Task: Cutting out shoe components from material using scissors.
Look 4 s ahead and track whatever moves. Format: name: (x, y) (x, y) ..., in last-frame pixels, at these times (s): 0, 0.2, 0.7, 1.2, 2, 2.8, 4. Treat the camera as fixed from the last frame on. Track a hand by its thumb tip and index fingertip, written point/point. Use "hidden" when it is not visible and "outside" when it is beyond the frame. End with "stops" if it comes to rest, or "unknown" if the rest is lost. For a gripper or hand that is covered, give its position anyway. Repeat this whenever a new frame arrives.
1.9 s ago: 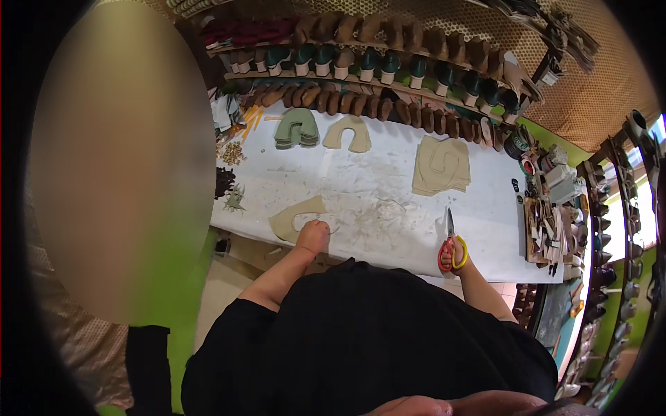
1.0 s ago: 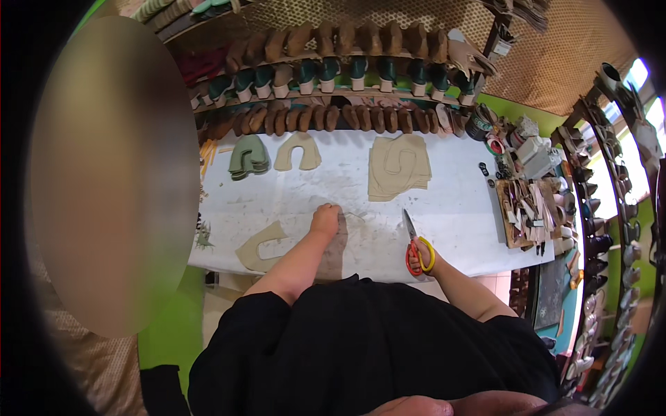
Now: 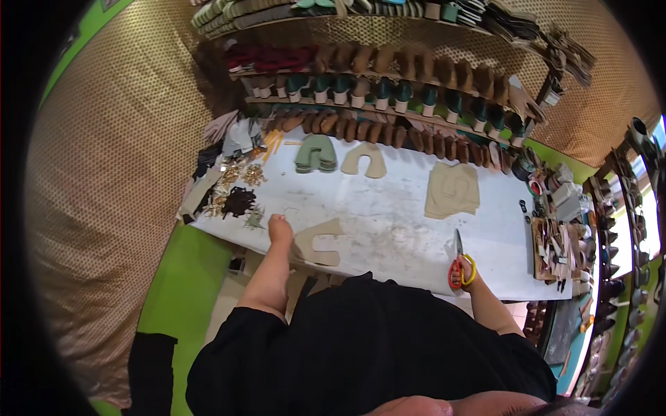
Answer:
scissors with red and yellow handles: (460, 256) (463, 257) (450, 253) (425, 227) (419, 226) (447, 243) (409, 249)
beige U-shaped shoe upper piece: (306, 240) (306, 240) (306, 240) (309, 236) (309, 237) (366, 208) (333, 231)
thin beige offcut strip: (287, 211) (256, 215) hidden hidden hidden hidden hidden
left hand: (283, 218)/(283, 218) (254, 220)/(254, 221) (257, 214)/(256, 212) (304, 248)/(294, 237) (299, 234)/(299, 230) (350, 201)/(351, 195) (350, 264)/(353, 255)
right hand: (460, 254)/(457, 268) (461, 252)/(459, 266) (454, 248)/(448, 263) (429, 232)/(417, 246) (408, 254)/(408, 247) (431, 270)/(431, 262) (404, 275)/(404, 271)

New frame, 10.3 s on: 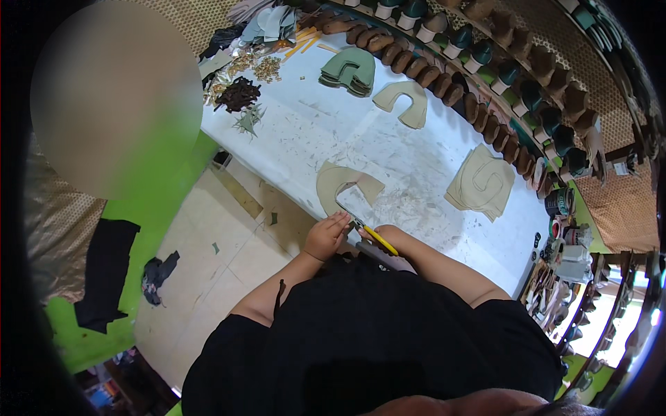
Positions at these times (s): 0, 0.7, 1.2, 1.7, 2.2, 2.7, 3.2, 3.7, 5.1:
scissors with red and yellow handles: (362, 226) (362, 227) (368, 225) (370, 225) (361, 231) (356, 242) (355, 244) (353, 245) (343, 246)
beige U-shaped shoe upper piece: (334, 179) (334, 182) (338, 183) (340, 179) (338, 182) (338, 191) (337, 191) (337, 192) (332, 193)
left hand: (347, 227)/(348, 217) (349, 227)/(350, 216) (339, 223)/(339, 203) (334, 208)/(343, 195) (328, 211)/(338, 203) (325, 222)/(333, 216) stops
right hand: (357, 231)/(377, 248) (357, 233)/(375, 249) (368, 223)/(380, 248) (376, 216)/(382, 243) (366, 226)/(372, 252) (354, 242)/(363, 268) (348, 246)/(359, 267) (344, 247)/(358, 263) (334, 246)/(342, 261)

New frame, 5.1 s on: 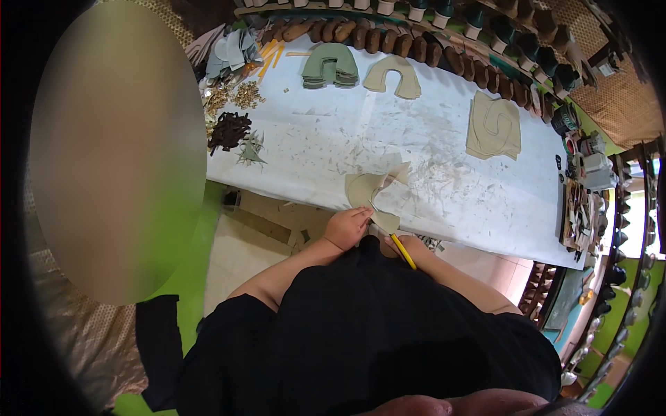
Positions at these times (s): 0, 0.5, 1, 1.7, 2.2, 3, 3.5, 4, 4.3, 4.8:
left hand: (367, 220)/(372, 210) (360, 217)/(367, 206) (359, 219)/(365, 210) (364, 220)/(366, 213) (357, 219)/(365, 202) (354, 217)/(364, 204) (352, 218)/(363, 203) (354, 220)/(362, 205) (360, 221)/(364, 203) (352, 219)/(360, 200)

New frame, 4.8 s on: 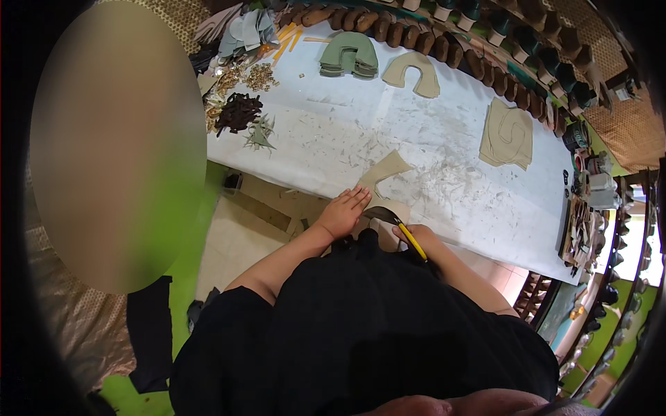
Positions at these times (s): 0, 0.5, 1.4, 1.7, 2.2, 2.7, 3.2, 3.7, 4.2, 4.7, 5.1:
scissors with red and yellow handles: (401, 225) (398, 221) (399, 225) (397, 226) (396, 224) (396, 224) (398, 224) (402, 226) (403, 226) (430, 151) (403, 216)
beige U-shaped shoe upper piece: (368, 187) (368, 188) (368, 192) (369, 194) (371, 197) (372, 198) (373, 198) (376, 206) (377, 210) (397, 134) (376, 202)
left hand: (359, 213)/(370, 195) (362, 214)/(371, 196) (364, 216)/(369, 196) (358, 216)/(370, 197) (358, 215)/(369, 197) (363, 219)/(371, 199) (362, 220)/(372, 200) (367, 226)/(376, 200) (362, 204)/(375, 192) (374, 127)/(387, 110) (357, 196)/(369, 182)
right hand: (392, 228)/(408, 242) (389, 225)/(402, 240) (390, 227)/(405, 242) (388, 230)/(403, 243) (387, 226)/(399, 239) (388, 227)/(400, 240) (389, 227)/(402, 240) (393, 231)/(407, 243) (398, 224)/(410, 246) (425, 154)/(439, 178) (395, 220)/(412, 234)

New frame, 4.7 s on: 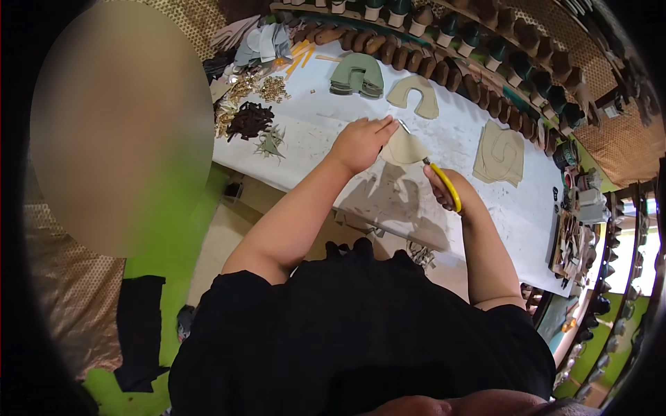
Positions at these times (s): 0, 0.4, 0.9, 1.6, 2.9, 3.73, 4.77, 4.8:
scissors with red and yellow handles: (430, 164) (402, 227) (398, 238) stops
beige U-shaped shoe upper piece: (401, 149) (377, 212) (380, 223) stops
left hand: (381, 141)/(393, 126) (360, 206)/(371, 193) (359, 222)/(371, 210) (360, 222)/(371, 210) (368, 224)/(375, 211) (369, 223)/(374, 209) (363, 223)/(371, 209) (363, 223)/(371, 209)
right hand: (425, 167)/(437, 189) (394, 230)/(409, 244) (389, 242)/(400, 252) (386, 242)/(397, 254) (390, 241)/(402, 257) (385, 240)/(394, 248) stops

